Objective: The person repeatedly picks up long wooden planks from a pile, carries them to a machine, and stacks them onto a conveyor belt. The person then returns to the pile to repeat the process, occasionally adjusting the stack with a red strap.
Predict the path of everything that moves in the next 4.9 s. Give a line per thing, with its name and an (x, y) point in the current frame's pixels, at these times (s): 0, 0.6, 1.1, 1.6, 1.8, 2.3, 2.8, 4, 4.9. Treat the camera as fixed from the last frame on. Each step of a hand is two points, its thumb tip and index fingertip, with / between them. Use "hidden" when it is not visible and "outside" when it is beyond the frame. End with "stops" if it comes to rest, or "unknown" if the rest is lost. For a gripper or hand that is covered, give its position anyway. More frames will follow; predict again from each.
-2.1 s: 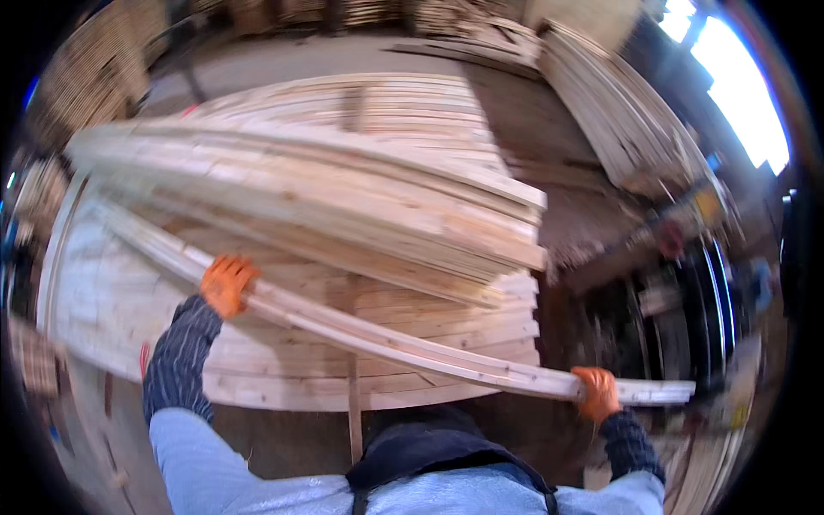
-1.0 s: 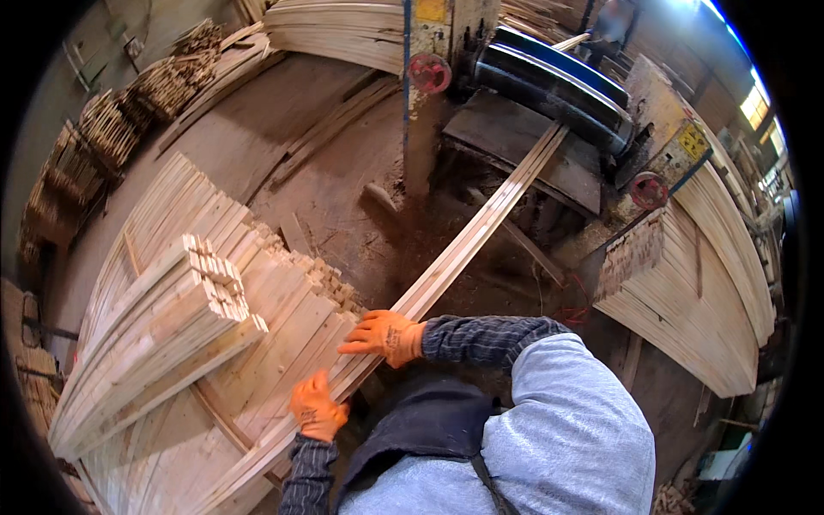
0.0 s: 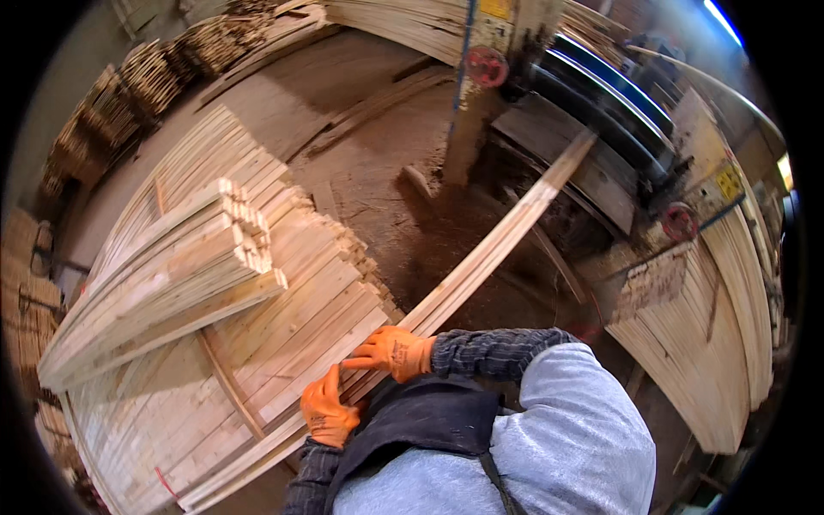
bundle of long wooden planks: (412, 332) (399, 333) (425, 309) (433, 272) (458, 237) (516, 183) (539, 156) hidden hidden
bundle of long wooden planks: (174, 331) (174, 331) (174, 331) (174, 331) (193, 324) (195, 352) (202, 374) (153, 391) (164, 403)
left hand: (363, 404)/(337, 369) (315, 427)/(290, 402) (333, 422)/(307, 386) (259, 358)/(255, 343) (219, 314)/(224, 308) (210, 336)/(220, 329) (248, 366)/(246, 357) (316, 377)/(326, 370) (251, 374)/(263, 368)
right hand: (392, 368)/(345, 358) (448, 311)/(401, 299) (373, 382)/(324, 372) (367, 365)/(334, 346) (397, 332)/(369, 315) (464, 255)/(444, 244) (512, 196)/(499, 189) (195, 401)/(193, 372) (190, 391)/(203, 377)

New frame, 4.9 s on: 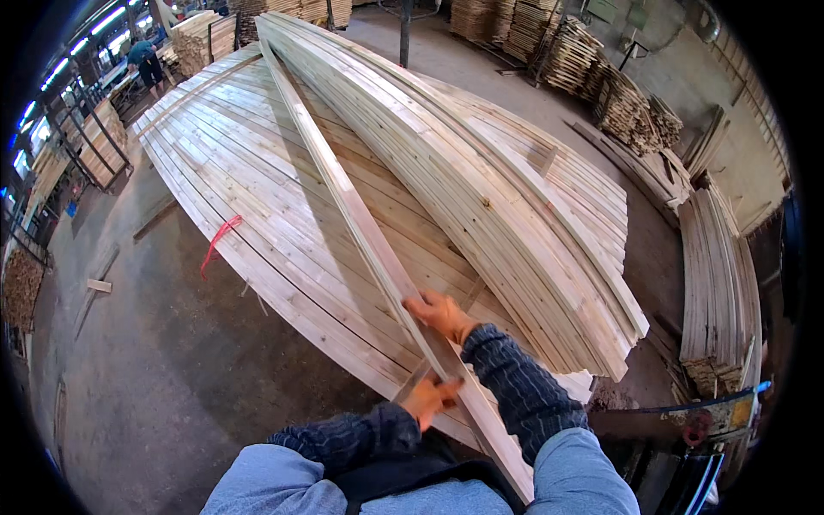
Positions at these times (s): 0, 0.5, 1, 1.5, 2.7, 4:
bundle of long wooden planks: (386, 277) (390, 288) (522, 405) (583, 500) (565, 509) (553, 508)
left hand: (459, 381)/(457, 378) (411, 371)/(437, 342) (356, 282)/(386, 263) (360, 341)/(385, 318) (416, 441)/(442, 423) (439, 466)/(469, 435)
right hand: (406, 302)/(414, 301) (448, 445)/(464, 415) outside/(555, 490) outside/(582, 497) (553, 512)/(572, 489) (517, 493)/(521, 465)

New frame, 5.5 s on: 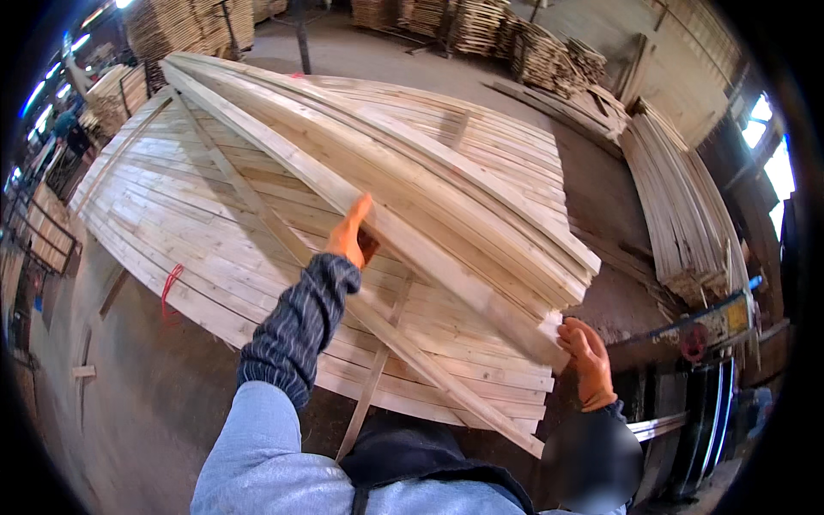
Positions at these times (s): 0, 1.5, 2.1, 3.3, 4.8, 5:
bundle of long wooden planks: (373, 219) (295, 295) (363, 302) (586, 465) (465, 485) (491, 478)
bundle of long wooden planks: (309, 261) (309, 261) (309, 261) (309, 261) (336, 267) (353, 286)
left hand: (364, 209)/(367, 205) (433, 396)/(440, 383) (312, 288)/(332, 254) (478, 463)/(500, 437) (369, 443)/(378, 417) (411, 457)/(425, 428)
right hand: (575, 328)/(561, 321) (313, 325)/(319, 269) (534, 436)/(542, 395) (549, 461)/(549, 435) (475, 404)/(470, 377) (496, 390)/(498, 368)

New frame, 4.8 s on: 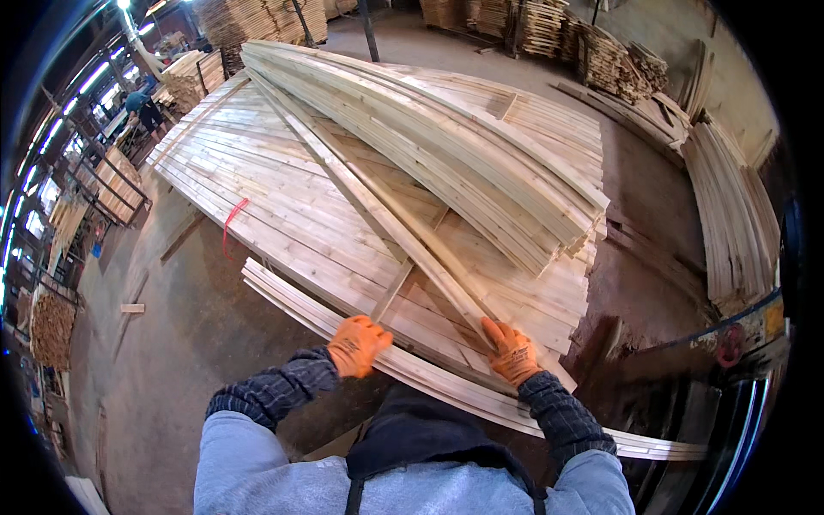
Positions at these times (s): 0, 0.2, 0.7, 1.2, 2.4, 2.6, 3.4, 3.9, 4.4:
bundle of long wooden planks: (431, 380) (466, 393) (518, 408) (588, 419) (662, 360) (662, 360) hidden hidden hidden
bundle of long wooden planks: (380, 206) (390, 221) (412, 236) (414, 212) (379, 191) (379, 191) (387, 186) (383, 195) (388, 208)
left hand: (373, 364)/(387, 339) (410, 388)/(430, 359) (383, 385)/(407, 354) (477, 420)/(501, 387) (438, 171)/(400, 176) (438, 173)/(405, 175) (378, 147)/(372, 162) (408, 207)/(396, 215) (404, 209)/(402, 222)
right hand: (488, 353)/(486, 321) (509, 339)/(513, 314) (517, 350)/(516, 323) (526, 342)/(520, 312) (520, 283)/(536, 241) (528, 286)/(538, 239) (536, 336)/(551, 307) (560, 395)/(575, 369) (520, 349)/(535, 329)

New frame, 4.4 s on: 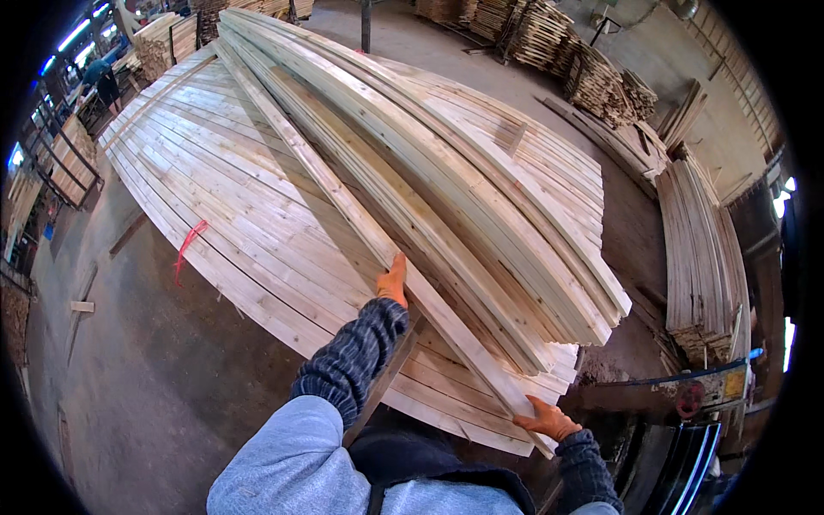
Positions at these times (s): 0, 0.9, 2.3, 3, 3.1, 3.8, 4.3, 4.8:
bundle of long wooden planks: (386, 254) (414, 291) (543, 473) (554, 476) (553, 474) (579, 482) (584, 483) (585, 484)
left hand: (404, 256)/(396, 264) (388, 295)/(414, 269) (469, 460)/(496, 435) (441, 435)/(452, 408) (444, 433)/(452, 405) (450, 424)/(459, 395) (456, 423)/(468, 396) (458, 421)/(473, 397)
right hand: (515, 422)/(526, 397) (514, 448)/(535, 411) (533, 477)/(541, 448) (517, 464)/(527, 442) (515, 462)/(523, 443) (571, 471)/(576, 460) (574, 469)/(578, 461) (578, 468)/(581, 459)

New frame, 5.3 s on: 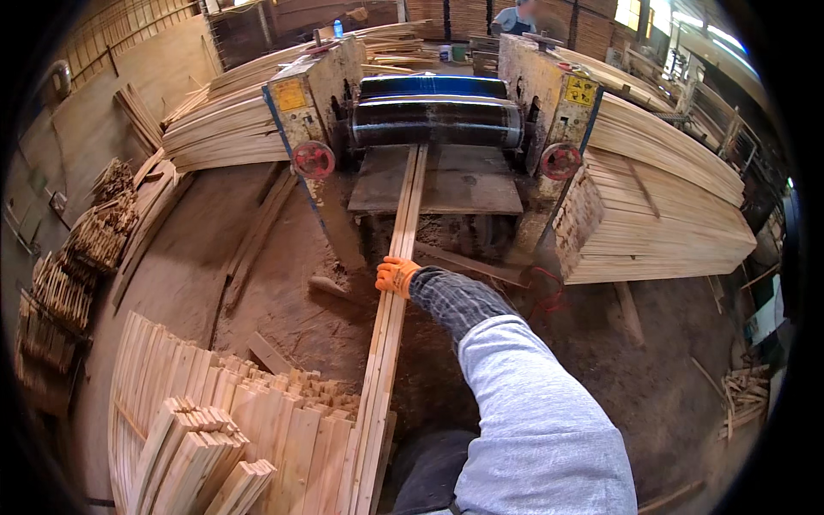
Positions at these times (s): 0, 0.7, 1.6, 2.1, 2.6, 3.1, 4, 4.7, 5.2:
bundle of long wooden planks: (388, 328) (392, 262) (364, 261) (354, 310) (338, 262) (332, 254) hidden hidden hidden
bundle of long wooden planks: (238, 489) (238, 489) (238, 489) (238, 489) (238, 489) outside outside (272, 492) (373, 355)
left hand: (356, 482)/(328, 474) (360, 467)/(333, 457) (381, 371)/(344, 353) (376, 392)/(338, 385) (330, 485)/(312, 492) (244, 508)/(248, 507) (376, 472)/(373, 458) outside (359, 508)/(336, 501)
right hand: (391, 284)/(383, 285) (412, 263)/(387, 258) (384, 308)/(348, 314) (393, 327)/(352, 339) (368, 340)/(339, 340) (268, 476)/(225, 477) (332, 514)/(296, 500) (441, 313)/(396, 310) (453, 249)/(422, 237)

